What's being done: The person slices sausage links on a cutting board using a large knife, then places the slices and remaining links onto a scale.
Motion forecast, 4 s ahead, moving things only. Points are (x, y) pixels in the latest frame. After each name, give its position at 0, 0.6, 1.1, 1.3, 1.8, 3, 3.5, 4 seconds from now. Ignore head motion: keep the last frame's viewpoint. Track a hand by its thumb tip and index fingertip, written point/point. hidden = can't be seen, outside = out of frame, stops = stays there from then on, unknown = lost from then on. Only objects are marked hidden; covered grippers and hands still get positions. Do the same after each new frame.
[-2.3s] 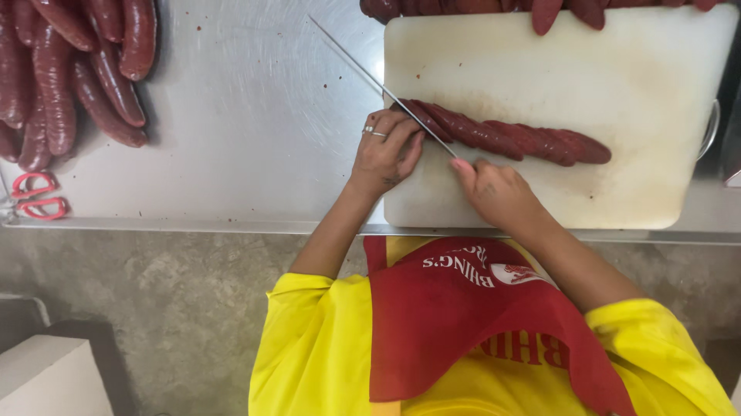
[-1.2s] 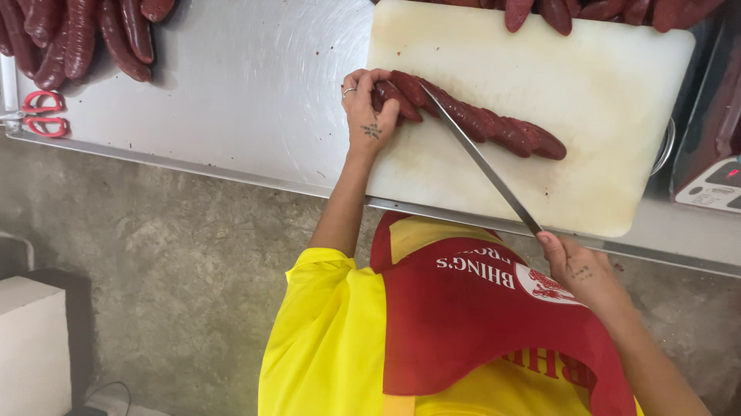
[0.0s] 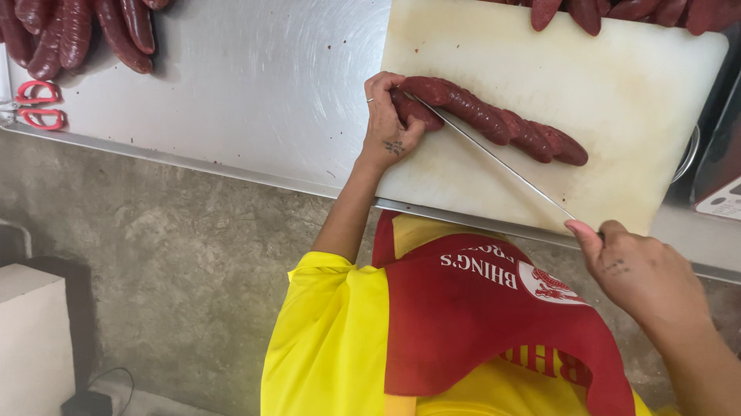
large kitchen knife: (509, 170) (549, 204) (522, 200) (493, 169) (596, 168) outside (607, 80) (634, 86)
dark red sausage: (489, 120) (511, 130) (513, 132) (513, 133) (480, 112) hidden hidden hidden
left hand: (409, 119)/(401, 76) (419, 124)/(435, 105) (422, 126)/(434, 110) (423, 128)/(433, 114) (419, 107)/(395, 83) outside unknown
right hand: (573, 228)/(611, 251) (611, 268)/(613, 300) (580, 248)/(581, 280) (544, 212)/(545, 250) (616, 221)/(579, 255) outside/(546, 42) (564, 165)/(516, 180) (578, 167)/(529, 183)

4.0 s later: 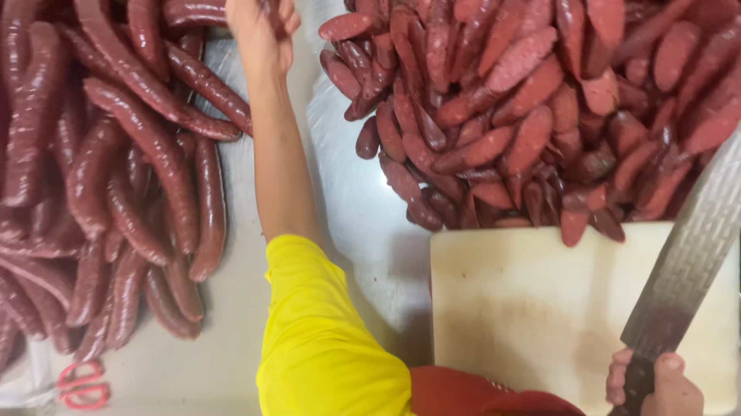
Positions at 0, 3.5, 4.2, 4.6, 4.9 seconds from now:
large kitchen knife: (683, 272) outside outside (700, 373) outside
thick dark red sausage: hidden hidden (616, 392) (553, 374) (519, 373)
right hand: (670, 352)/(622, 363) outside outside outside outside

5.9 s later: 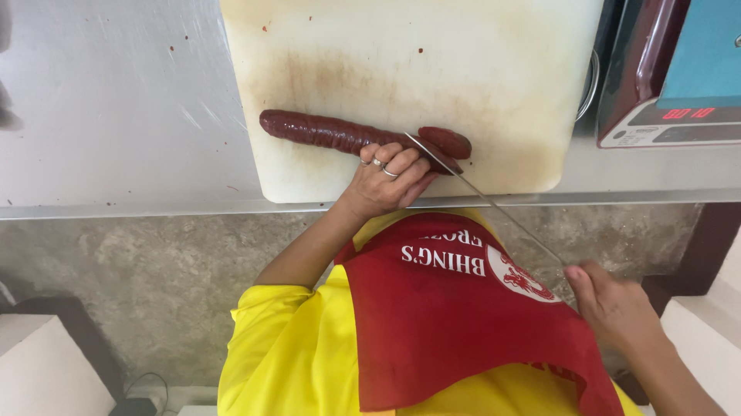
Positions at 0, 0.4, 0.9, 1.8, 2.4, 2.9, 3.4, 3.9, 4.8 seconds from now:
large kitchen knife: (500, 210) (518, 222) (406, 121) (463, 176) (372, 110) (459, 179) (464, 177) (408, 137) (434, 157)
thick dark red sausage: (364, 139) (370, 138) (381, 137) (390, 142) (401, 140) (411, 140) (424, 146) (432, 144) (448, 143)
left hand: (431, 173)/(427, 164) (439, 173)/(436, 165) (433, 172)/(430, 165) (417, 170)/(407, 161) (422, 171)/(417, 165) (420, 169)/(415, 161) (410, 168)/(402, 156) (416, 165)/(411, 156) (416, 163)/(412, 155)
right hand: (567, 272)/(570, 265) (587, 279)/(598, 284) (490, 188)/(499, 194) (527, 234)/(533, 235) (453, 177)/(465, 179) (526, 241)/(542, 241) (532, 227)/(532, 232) (479, 200)/(492, 205) (499, 220)/(518, 224)

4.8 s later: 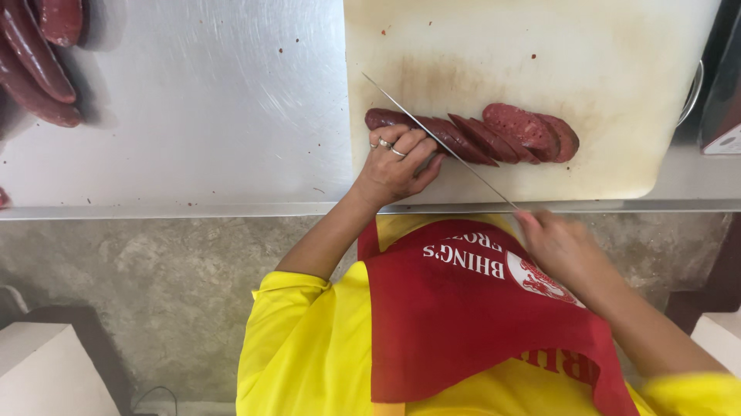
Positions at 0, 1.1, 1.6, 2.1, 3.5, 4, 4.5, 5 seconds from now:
large kitchen knife: (454, 155) (367, 85) (483, 202) (369, 102) (477, 55) outside (691, 85) (619, 98)
thick dark red sausage: (470, 136) (477, 130) (471, 131) (470, 128) outside hidden hidden hidden
short dark red sausage: hidden hidden hidden hidden hidden hidden outside (454, 164)
left hand: (437, 156)/(434, 146) (416, 149)/(418, 138) (401, 145)/(395, 132) (399, 147)/(396, 133) outside unknown
right hand: (518, 219)/(536, 225) (448, 165)/(461, 169) (556, 260)/(559, 274) (446, 172)/(456, 175) (507, 45)/(488, 113) (638, 40)/(569, 92) (678, 155)/(599, 181) (643, 201)/(602, 210)

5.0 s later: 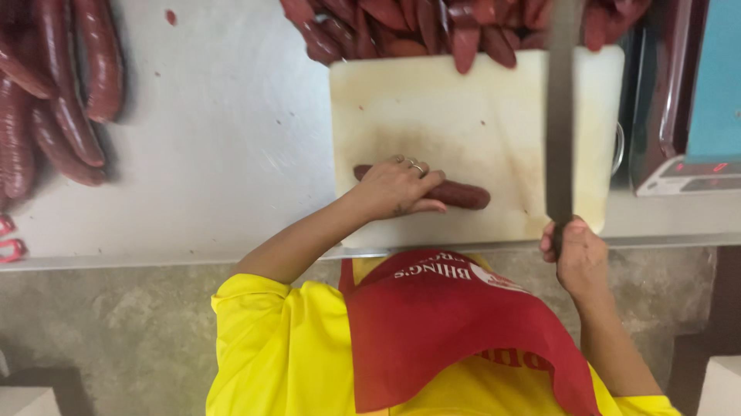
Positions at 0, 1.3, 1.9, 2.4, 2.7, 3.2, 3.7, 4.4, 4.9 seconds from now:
large kitchen knife: (560, 133) (486, 228) (404, 170) (393, 157) (448, 191) (388, 146) (485, 230) (498, 241) (389, 143)
short dark red sausage: (423, 187) (384, 166) (400, 166) (407, 167) (420, 167) (435, 168) (451, 174) (459, 172) (459, 164)
left hand: (444, 206)/(438, 175) (417, 192)/(420, 189) (417, 192)/(417, 188) (420, 195)/(423, 189) (412, 189)/(414, 185) (423, 194)/(426, 188) (428, 193)/(427, 184) (415, 187)/(418, 179) (414, 180)/(407, 170)
right hand: (588, 219)/(558, 229) (550, 282)/(561, 280) (487, 225)/(491, 224) (458, 205)/(473, 217) (532, 263)/(528, 245) (456, 201)/(471, 213) (543, 285)/(565, 292) (563, 297)/(579, 304) (456, 196)/(468, 208)

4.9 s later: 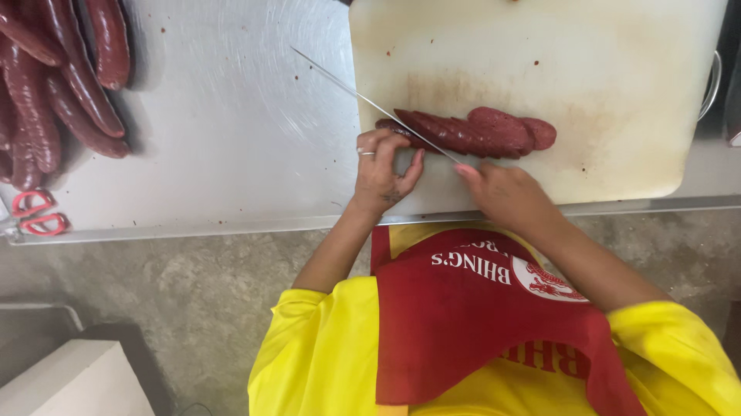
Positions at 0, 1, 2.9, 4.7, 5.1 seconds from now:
large kitchen knife: (391, 116) (390, 128) (577, 9) outside outside
short dark red sausage: (465, 134) (447, 133) hidden hidden hidden
long dark red sausage: (110, 39) (110, 39) (75, 22) outside outside
left hand: (418, 154)/(409, 144) (390, 141)/(386, 130) outside outside outside
right hand: (465, 169)/(479, 182) (456, 183)/(471, 190) (599, 92)/(545, 139) outside outside

